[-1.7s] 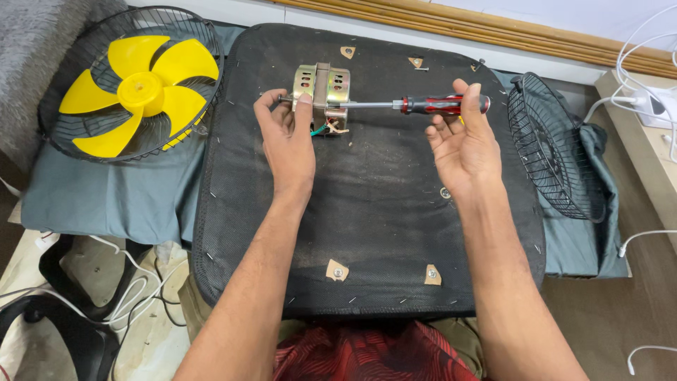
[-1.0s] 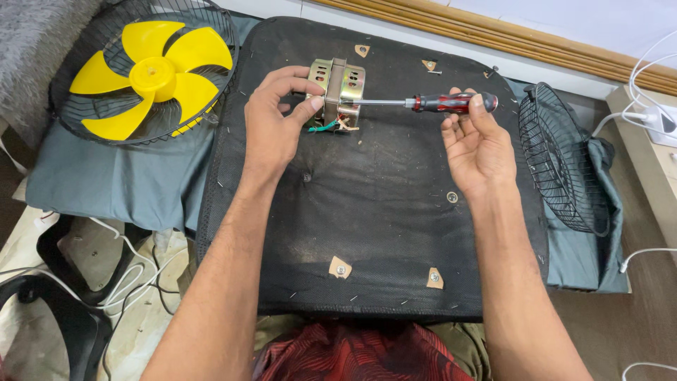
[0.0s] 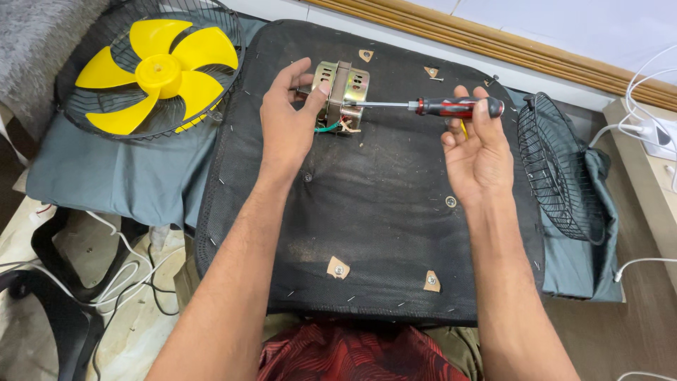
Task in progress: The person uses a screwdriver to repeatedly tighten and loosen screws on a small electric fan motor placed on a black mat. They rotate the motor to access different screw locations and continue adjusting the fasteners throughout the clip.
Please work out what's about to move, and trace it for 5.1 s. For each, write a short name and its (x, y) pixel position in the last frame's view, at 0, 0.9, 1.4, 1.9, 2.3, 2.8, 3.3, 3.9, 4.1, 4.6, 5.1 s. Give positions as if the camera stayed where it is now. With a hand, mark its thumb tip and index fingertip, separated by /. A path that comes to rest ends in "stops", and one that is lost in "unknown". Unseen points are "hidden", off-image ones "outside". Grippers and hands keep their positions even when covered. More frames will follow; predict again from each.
red and black screwdriver: (425, 106) (427, 117) (429, 119) (431, 116) (433, 121) (432, 121) (430, 117) (434, 118) (433, 118) (433, 110) (436, 106)
left hand: (325, 88)/(307, 63) (330, 102)/(316, 68) (329, 96)/(318, 66) (332, 98)/(320, 68) (332, 99)/(324, 70) (333, 97)/(323, 71) (332, 97)/(322, 72) (334, 93)/(310, 89) (330, 94)/(309, 92) (328, 101)/(310, 90) (326, 102)/(307, 91)
right hand: (484, 104)/(480, 90) (474, 112)/(471, 102) (477, 114)/(471, 110) (474, 129)/(481, 103) (485, 110)/(474, 120) (486, 115)/(474, 116) (483, 117)/(481, 104) (485, 118)/(481, 101) (489, 113)/(479, 104) (488, 114)/(487, 95) (488, 109)/(485, 91)

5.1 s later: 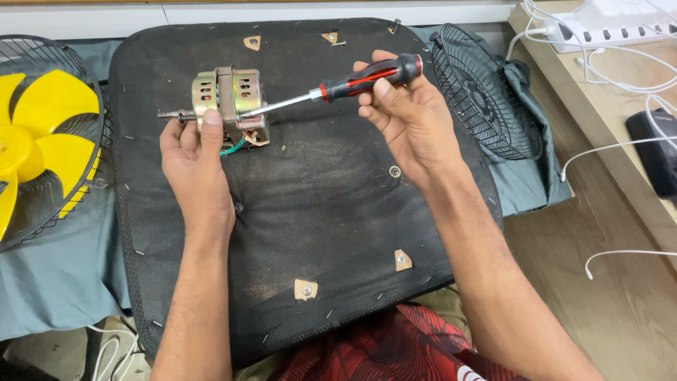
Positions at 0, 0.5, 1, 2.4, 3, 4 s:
metal fan motor: (227, 107) (231, 107) (233, 106) (236, 109) (238, 99) (244, 95)
left hand: (210, 119)/(189, 109) (210, 119)/(194, 109) (215, 121)/(191, 105) (215, 121)/(192, 107) (209, 103)/(208, 94) (218, 105)/(210, 96)
right hand: (383, 82)/(379, 60) (380, 72)/(375, 68) (384, 76)/(377, 69) (387, 75)/(380, 67) (385, 74)/(377, 78) (389, 67)/(379, 78)

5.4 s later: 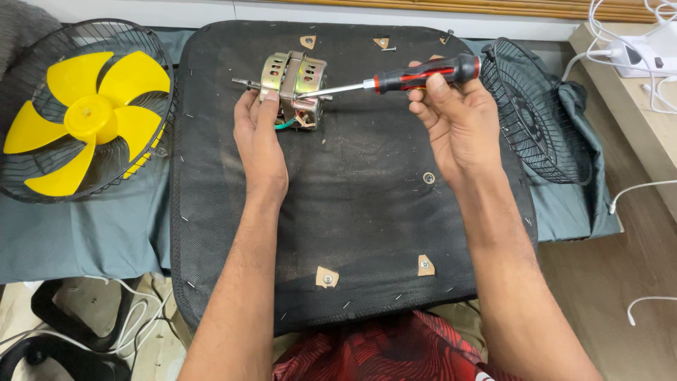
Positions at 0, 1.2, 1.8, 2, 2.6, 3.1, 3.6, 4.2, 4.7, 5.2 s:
red and black screwdriver: (387, 83) (390, 89) (390, 90) (391, 92) (388, 93) (386, 105) (384, 109) (382, 117) (381, 115) (386, 112)
right hand: (434, 73)/(431, 60) (435, 86)/(430, 75) (434, 86)/(442, 60) (439, 84)/(443, 82) (429, 98)/(441, 66) (432, 96)/(431, 101) (415, 128)/(429, 97) (422, 118)/(426, 134) (414, 128)/(431, 106) (427, 96)/(437, 118)

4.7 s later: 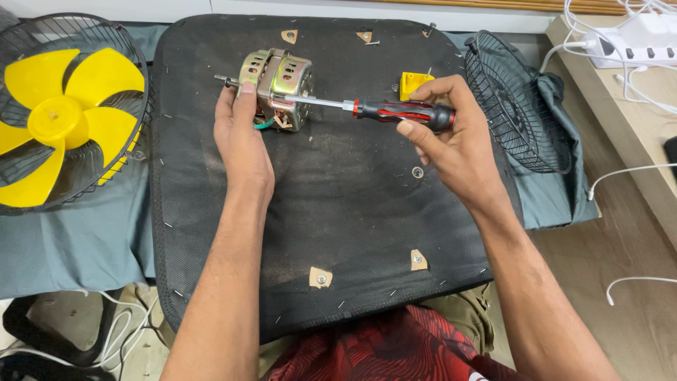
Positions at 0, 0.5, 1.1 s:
red and black screwdriver: (367, 109) (372, 106) (371, 96)
right hand: (402, 121)/(417, 99) (413, 89)/(424, 111) (418, 87)/(421, 90)

